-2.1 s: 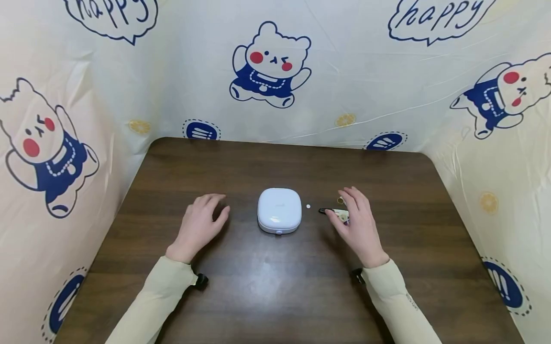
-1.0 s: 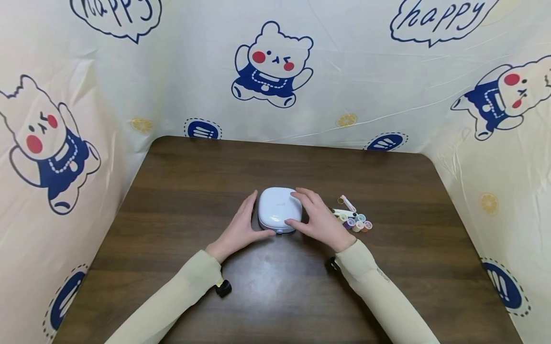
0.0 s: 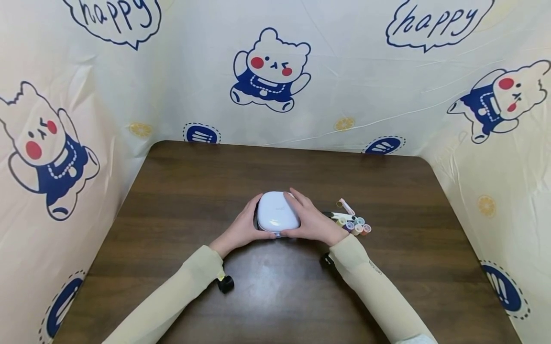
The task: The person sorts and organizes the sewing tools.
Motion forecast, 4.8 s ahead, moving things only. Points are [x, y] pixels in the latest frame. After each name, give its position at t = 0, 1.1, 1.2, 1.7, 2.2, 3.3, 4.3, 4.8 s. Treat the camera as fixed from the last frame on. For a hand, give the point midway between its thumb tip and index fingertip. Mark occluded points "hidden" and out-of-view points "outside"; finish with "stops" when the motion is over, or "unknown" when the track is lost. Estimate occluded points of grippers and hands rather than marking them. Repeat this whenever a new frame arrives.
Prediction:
right hand: [275, 213] [273, 212] [273, 211] [276, 210] [279, 206] [294, 177] [294, 182] [292, 185]

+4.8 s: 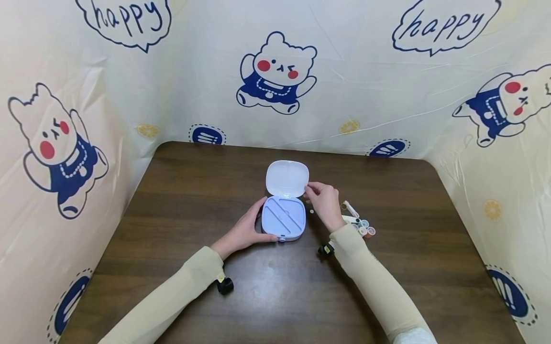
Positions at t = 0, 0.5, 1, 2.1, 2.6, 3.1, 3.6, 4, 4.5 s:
lavender plastic insert tray: [283, 217] [283, 217] [283, 217] [283, 217] [282, 217] [282, 217] [285, 217] [294, 213] [316, 209]
right hand: [297, 187] [300, 193] [289, 215] [281, 222] [281, 221] [282, 221] [286, 219] [295, 217] [316, 214]

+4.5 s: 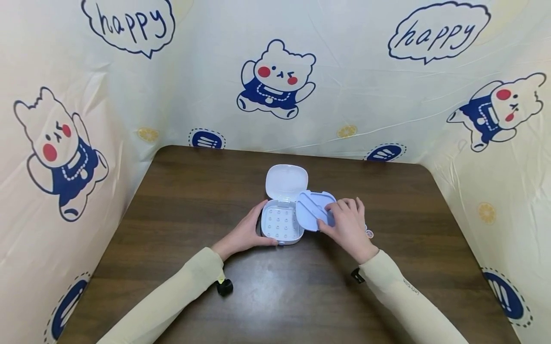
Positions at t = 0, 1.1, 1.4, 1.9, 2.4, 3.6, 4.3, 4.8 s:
lavender plastic insert tray: [316, 210] [372, 204] [376, 206] stops
right hand: [315, 217] [370, 210] [374, 211] [373, 213] [373, 215] [376, 213] [369, 222] [365, 233]

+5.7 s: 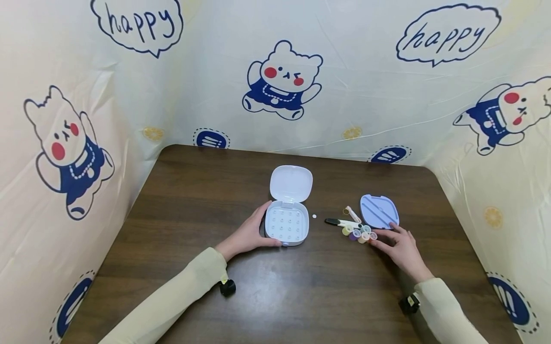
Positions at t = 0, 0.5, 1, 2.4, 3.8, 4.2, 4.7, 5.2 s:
orange thread spool: [373, 237] [375, 236] [376, 234] [342, 224] [312, 216] [303, 215] [294, 213] [289, 214]
right hand: [365, 238] [367, 238] [369, 236] [335, 224] [304, 217] [295, 214] [286, 213] [280, 215]

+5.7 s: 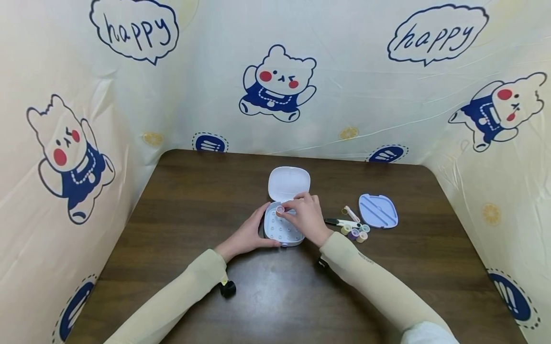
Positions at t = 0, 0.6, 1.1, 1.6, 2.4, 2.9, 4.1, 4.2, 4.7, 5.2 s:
right hand: [271, 212] [266, 212] [266, 212] [266, 212] [266, 213] [267, 211] [295, 212] [299, 213] [316, 216] [337, 220]

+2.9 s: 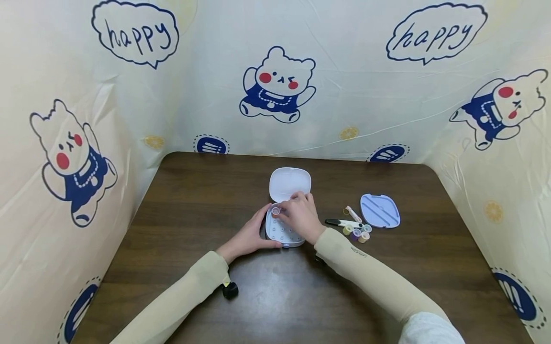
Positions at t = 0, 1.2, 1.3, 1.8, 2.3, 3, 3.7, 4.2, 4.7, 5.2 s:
right hand: [269, 212] [296, 213] [300, 214] [317, 217] [338, 220] [364, 226] stops

